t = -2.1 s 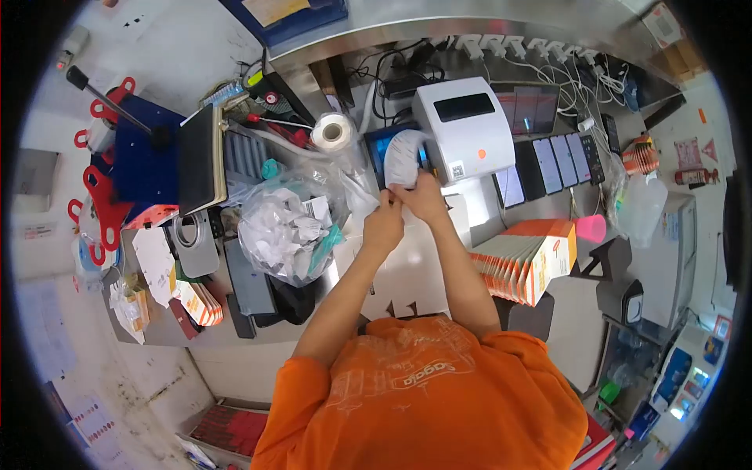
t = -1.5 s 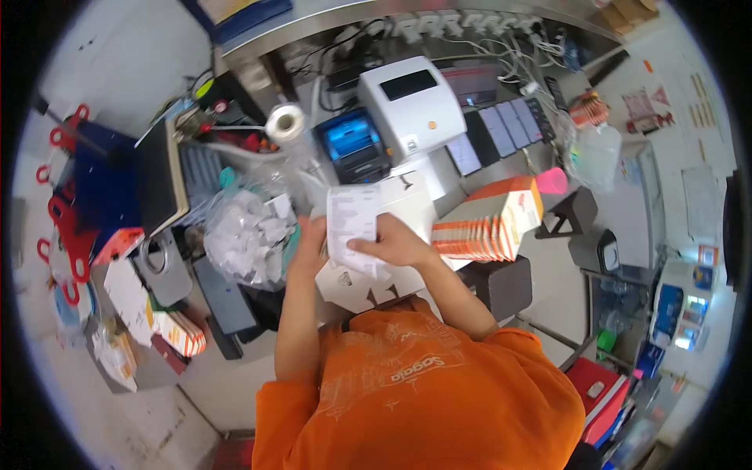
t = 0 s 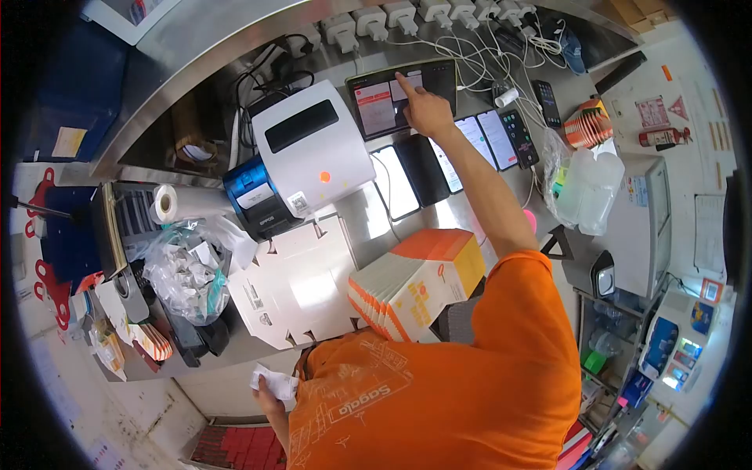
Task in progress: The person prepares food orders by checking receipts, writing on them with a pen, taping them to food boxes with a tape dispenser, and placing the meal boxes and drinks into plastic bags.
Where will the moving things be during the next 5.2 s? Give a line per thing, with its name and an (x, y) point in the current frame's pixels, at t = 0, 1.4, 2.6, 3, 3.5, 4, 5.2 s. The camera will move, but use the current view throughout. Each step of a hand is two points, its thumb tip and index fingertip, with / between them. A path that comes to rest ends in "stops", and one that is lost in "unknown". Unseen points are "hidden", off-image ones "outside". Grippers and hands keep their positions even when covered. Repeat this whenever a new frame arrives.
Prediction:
white order receipt with QR code: (276, 385) (227, 369) (178, 371) (178, 365) (224, 346) (235, 260) (241, 332)
short white printed receipt: hidden (236, 197) (236, 197) (236, 197) (236, 183) (237, 203) (228, 255)
left hand: (260, 376)/(260, 372) (209, 359)/(205, 339) (151, 349)/(148, 335) (164, 352)/(162, 338) (221, 348)/(223, 339) (265, 271)/(269, 263) (243, 347)/(248, 343)
right hand: (411, 109)/(400, 74) (246, 389)/(246, 380) (210, 401)/(213, 396) (208, 399)/(213, 395) (236, 205)/(252, 176) (225, 212)/(247, 215) (498, 230)/(496, 203)

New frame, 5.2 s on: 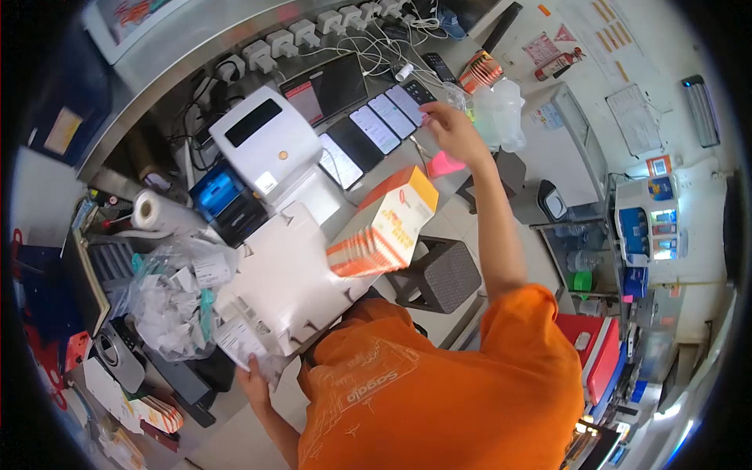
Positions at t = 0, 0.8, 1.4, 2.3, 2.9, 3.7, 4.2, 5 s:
white order receipt with QR code: (243, 343) (329, 390) (338, 379) (352, 387) (269, 407) (324, 447) (272, 371) (258, 388)
left hand: (251, 357)/(254, 354) (328, 389)/(329, 392) (343, 378)/(345, 378) (348, 388)/(348, 389) (267, 405)/(264, 396) (314, 453)/(308, 448) (257, 377)/(256, 369) (288, 382)/(250, 359)
right hand: (430, 130)/(421, 115) (428, 108)/(412, 94) (402, 105)/(388, 98) (350, 123)/(330, 112) (284, 413)/(259, 396) (335, 441)/(329, 427) (175, 298)/(170, 280) (237, 364)/(231, 355)

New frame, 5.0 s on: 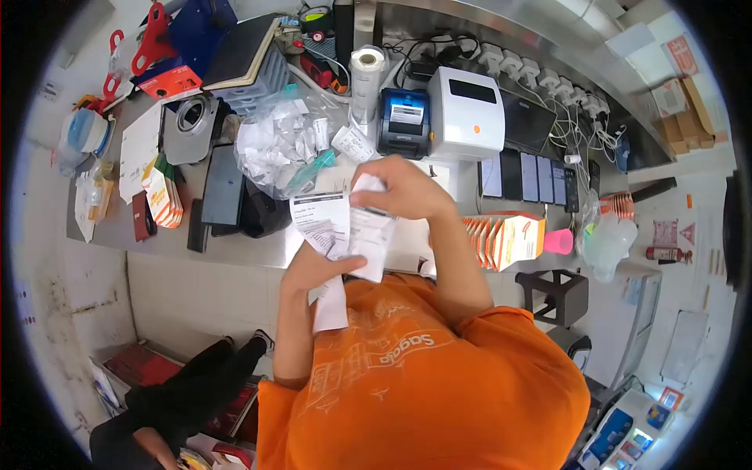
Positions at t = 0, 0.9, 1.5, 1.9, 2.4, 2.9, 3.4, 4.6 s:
white order receipt with QR code: (325, 241) (304, 258) (303, 256) (305, 243) (286, 242) (288, 245) (289, 252) (291, 209)
short white printed receipt: (353, 143) (353, 143) (353, 143) (353, 143) (353, 143) (333, 134) hidden (353, 146)
creased white receipt with black header: (371, 229) (317, 119) (329, 112) (327, 118) hidden hidden hidden (324, 138)
left hand: (358, 259)/(346, 216) (330, 253)/(323, 249) (323, 251)/(318, 248) (307, 239)/(305, 236) (293, 239)/(289, 229) (288, 237)/(288, 233) (286, 246)/(287, 242) (310, 202)/(302, 191)
right hand: (356, 199)/(356, 190) (323, 156)/(330, 148) (316, 140)/(314, 127) (305, 147)/(306, 130) (312, 141)/(316, 134) (333, 115)/(339, 115) (320, 142)/(317, 120) (340, 189)/(324, 185)

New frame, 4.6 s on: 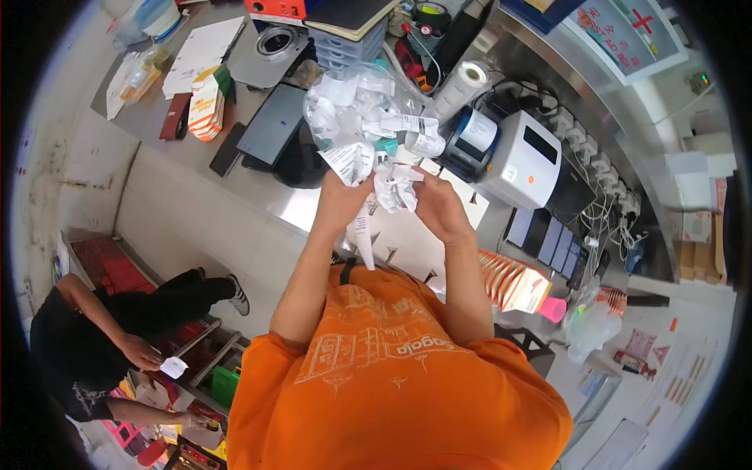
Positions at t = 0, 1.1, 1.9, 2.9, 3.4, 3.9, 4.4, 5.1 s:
white order receipt with QR code: (354, 174) (231, 119) (179, 133) (184, 136) (198, 139) (262, 186) (275, 196) (277, 209)
long crumpled receipt strip: (397, 188) (360, 154) (287, 159) (314, 199) (312, 192) (321, 202) (337, 218) (380, 256)
left hand: (376, 177)/(371, 162) (255, 128)/(245, 113) (200, 139)/(195, 121) (199, 147)/(194, 133) (215, 154)/(207, 131) (293, 182)/(285, 171) (315, 177)/(308, 170) (313, 186)/(313, 185)
right hand: (414, 178)/(397, 167) (473, 171)/(470, 167) (322, 141)/(334, 95) (419, 232)/(424, 232) (354, 206)/(352, 163) (316, 179)/(329, 184) (326, 182)/(336, 188) (347, 237)/(348, 221)

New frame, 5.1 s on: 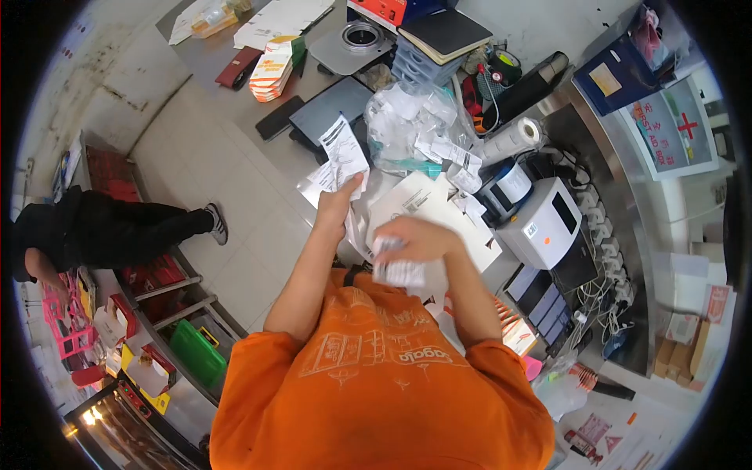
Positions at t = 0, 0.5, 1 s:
white order receipt with QR code: (320, 188) (315, 205) (280, 175)
long crumpled receipt strip: (402, 264) (370, 151) (372, 159)
torn-off receipt section: (344, 153) (329, 183) (313, 215)
left hand: (363, 179)/(360, 178) (327, 206)/(342, 209) (288, 172)/(298, 174)
right hand: (380, 236)/(383, 222) (373, 144)/(373, 144) (306, 214)/(311, 207)

